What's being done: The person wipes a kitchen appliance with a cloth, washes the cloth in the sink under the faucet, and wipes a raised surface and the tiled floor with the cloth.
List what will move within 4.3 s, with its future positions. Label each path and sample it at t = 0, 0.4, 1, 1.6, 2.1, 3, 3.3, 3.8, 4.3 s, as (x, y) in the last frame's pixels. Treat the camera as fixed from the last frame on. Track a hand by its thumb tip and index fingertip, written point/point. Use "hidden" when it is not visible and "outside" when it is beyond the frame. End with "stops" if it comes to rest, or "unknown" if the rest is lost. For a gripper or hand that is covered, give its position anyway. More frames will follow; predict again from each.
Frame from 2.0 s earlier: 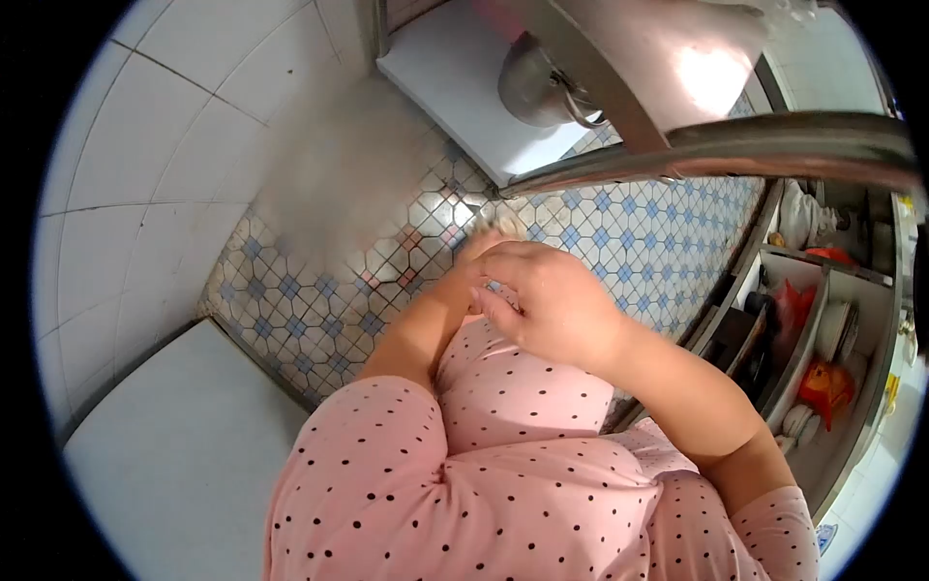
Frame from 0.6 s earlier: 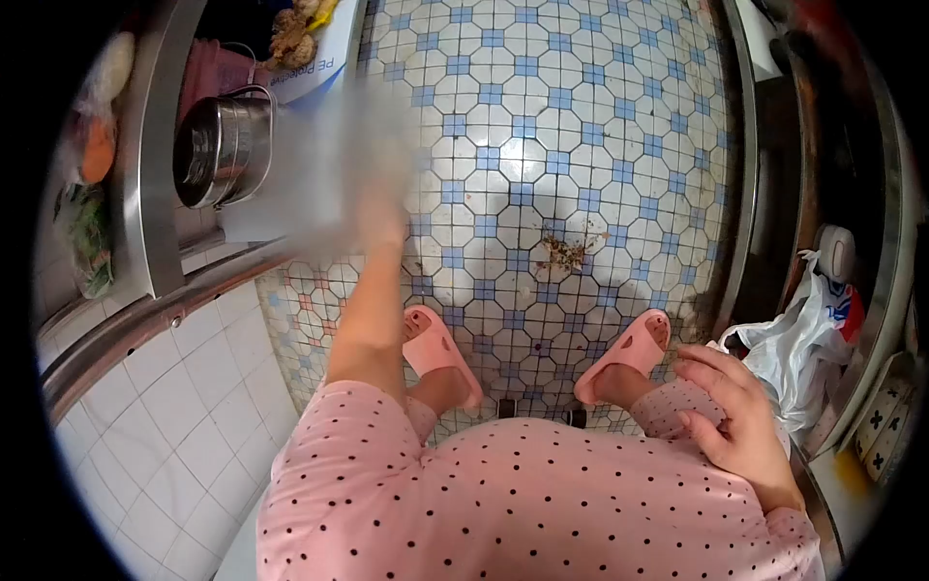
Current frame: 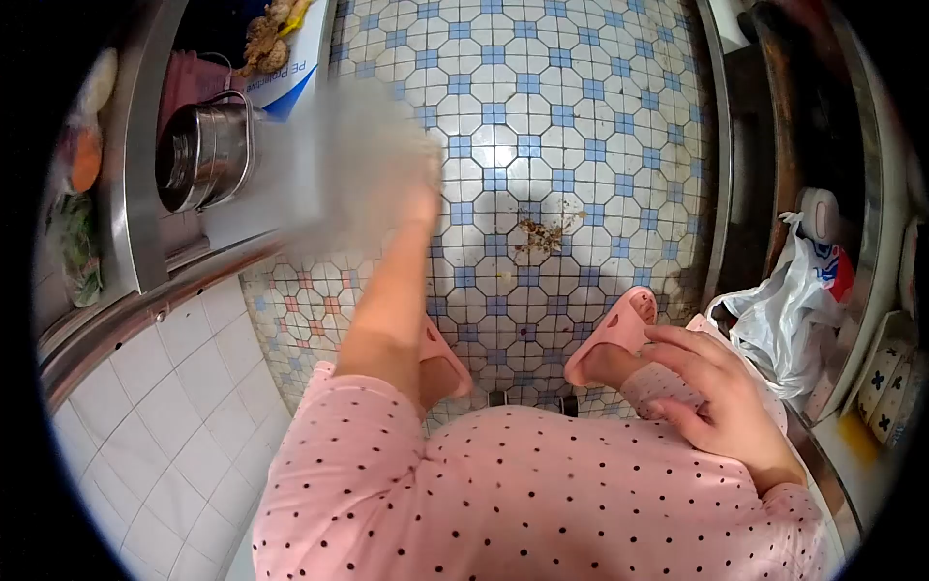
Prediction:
dirty beige cleaning cloth: (425, 157) (371, 257) (397, 166) (439, 223) (474, 216) (507, 181) (518, 168) (505, 244) (527, 266)
left hand: (426, 178)/(419, 155) (351, 269)/(345, 244) (393, 195)/(388, 161) (419, 224)/(415, 212) (468, 234)/(471, 219) (402, 115)/(404, 91) (513, 170)/(515, 160) (486, 264)/(498, 241) (514, 291)/(518, 261)
right hand: (659, 408)/(652, 351) (665, 428)/(659, 368) (666, 435)/(657, 384) (683, 413)/(680, 351) (678, 386)/(674, 324) (676, 382)/(670, 317) (676, 370)/(671, 308) (679, 404)/(679, 335) (683, 439)/(685, 383)

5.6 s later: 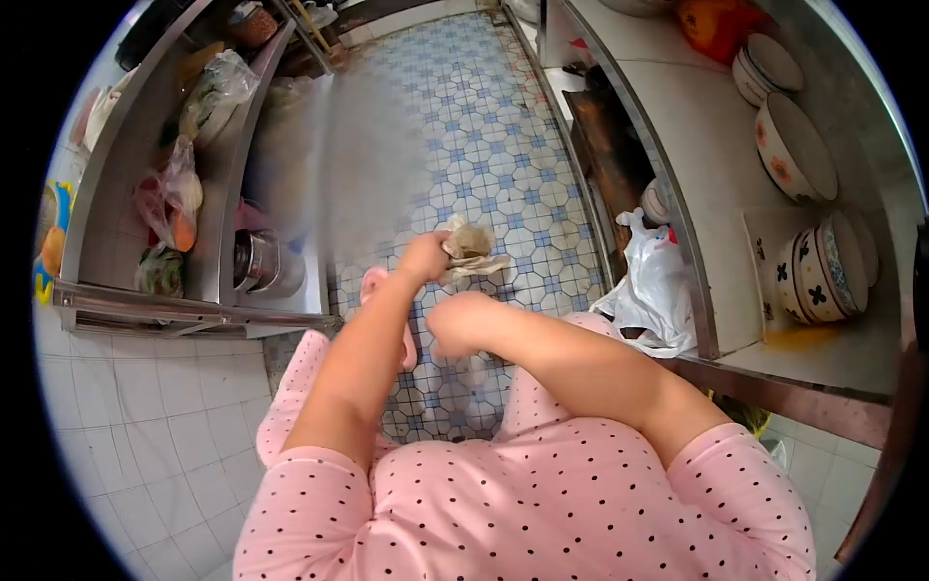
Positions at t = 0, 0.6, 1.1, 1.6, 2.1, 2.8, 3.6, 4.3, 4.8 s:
dirty beige cleaning cloth: (469, 247) (464, 216) (499, 214) (524, 228) (511, 235) (582, 293) (527, 304) (481, 314) (439, 367)
left hand: (449, 256)/(457, 240) (443, 205)/(447, 199) (480, 200)/(490, 194) (516, 206)/(520, 207) (511, 243)/(516, 218) (561, 288)/(573, 281) (503, 229)/(509, 228) (468, 331)/(485, 302) (431, 352)/(441, 365)
right hand: (439, 356)/(451, 342) (454, 336)/(452, 311) (478, 358)/(491, 321) (475, 397)/(506, 372) (525, 400)/(547, 378) (546, 401)/(572, 382) (525, 415)/(552, 390) (490, 458)/(517, 427) (482, 482)/(505, 455)

